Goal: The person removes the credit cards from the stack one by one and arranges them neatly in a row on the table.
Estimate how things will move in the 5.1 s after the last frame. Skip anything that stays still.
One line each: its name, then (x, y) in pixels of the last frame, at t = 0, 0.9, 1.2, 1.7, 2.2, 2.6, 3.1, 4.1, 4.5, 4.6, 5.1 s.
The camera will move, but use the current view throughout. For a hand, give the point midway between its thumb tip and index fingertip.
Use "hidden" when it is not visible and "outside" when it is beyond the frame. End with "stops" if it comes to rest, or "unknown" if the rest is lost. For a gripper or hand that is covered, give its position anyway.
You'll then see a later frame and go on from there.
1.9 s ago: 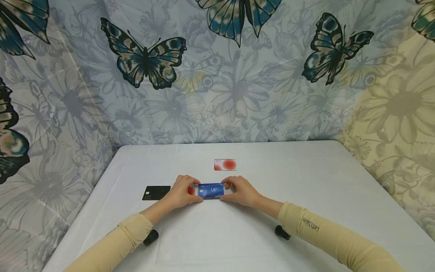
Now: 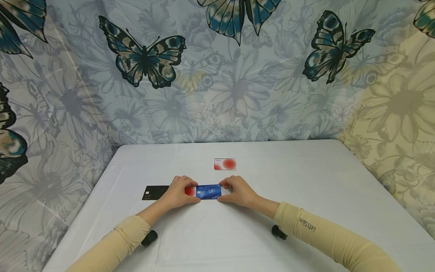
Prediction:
left hand: (205, 193) (205, 193) (207, 190) (213, 187) (222, 180) (225, 173) (224, 166) stops
right hand: (224, 193) (225, 192) (226, 189) (228, 186) (233, 180) (237, 175) (241, 168) stops

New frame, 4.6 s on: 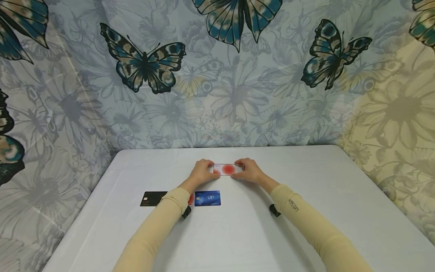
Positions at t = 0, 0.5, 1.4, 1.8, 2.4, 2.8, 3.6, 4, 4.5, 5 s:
white card with red circles: (224, 170) (224, 170) (224, 169) (226, 167) (226, 167) (227, 168) (228, 175) (229, 179) (231, 185) (232, 190)
left hand: (222, 171) (222, 170) (222, 170) (223, 167) (225, 167) (224, 169) (225, 175) (226, 179) (228, 186) (230, 192)
right hand: (239, 170) (239, 170) (239, 170) (240, 168) (242, 167) (242, 169) (244, 176) (246, 180) (248, 186) (250, 191)

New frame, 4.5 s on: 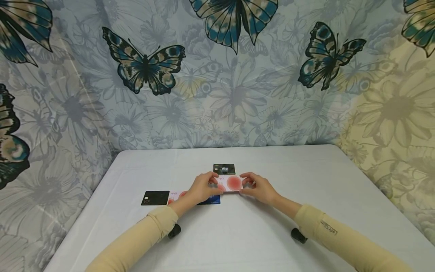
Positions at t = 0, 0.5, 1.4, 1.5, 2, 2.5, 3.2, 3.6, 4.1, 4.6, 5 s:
white card with red circles: (230, 184) (231, 189) (233, 195) stops
left hand: (227, 184) (229, 190) (230, 197) (230, 198) (230, 198) (229, 198) (229, 198) (229, 197) (228, 196) (227, 189) (225, 183)
right hand: (246, 185) (249, 190) (251, 196) (250, 197) (250, 197) (250, 197) (250, 197) (249, 196) (248, 195) (244, 191) (241, 186)

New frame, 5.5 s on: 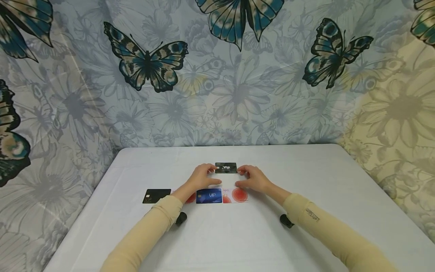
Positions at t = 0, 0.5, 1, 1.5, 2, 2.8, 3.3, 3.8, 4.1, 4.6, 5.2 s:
left hand: (225, 176) (224, 171) (223, 169) (224, 169) (224, 169) (224, 168) (224, 168) (224, 168) (224, 167) (224, 166) (227, 170)
right hand: (243, 178) (242, 172) (242, 169) (241, 168) (240, 168) (241, 168) (241, 168) (241, 167) (240, 166) (241, 166) (246, 170)

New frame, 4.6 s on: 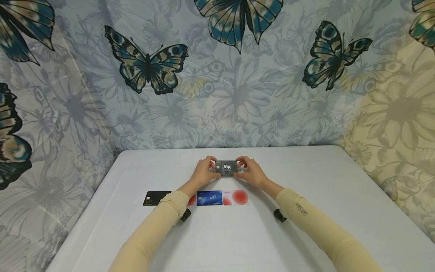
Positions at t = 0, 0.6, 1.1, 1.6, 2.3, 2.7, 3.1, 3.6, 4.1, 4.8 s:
black VIP card: (226, 167) (230, 170) (234, 178) (239, 184) (249, 193) (255, 195) (260, 196) stops
left hand: (224, 168) (228, 171) (230, 179) (236, 186) (245, 195) (251, 198) (256, 197) stops
right hand: (241, 168) (246, 172) (250, 179) (256, 186) (265, 195) (271, 197) (277, 197) stops

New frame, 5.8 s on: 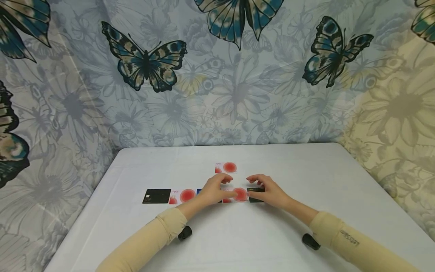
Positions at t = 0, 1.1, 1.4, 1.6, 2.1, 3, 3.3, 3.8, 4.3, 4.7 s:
left hand: (241, 187) (223, 176) (223, 171) stops
right hand: (254, 187) (239, 173) (239, 169) stops

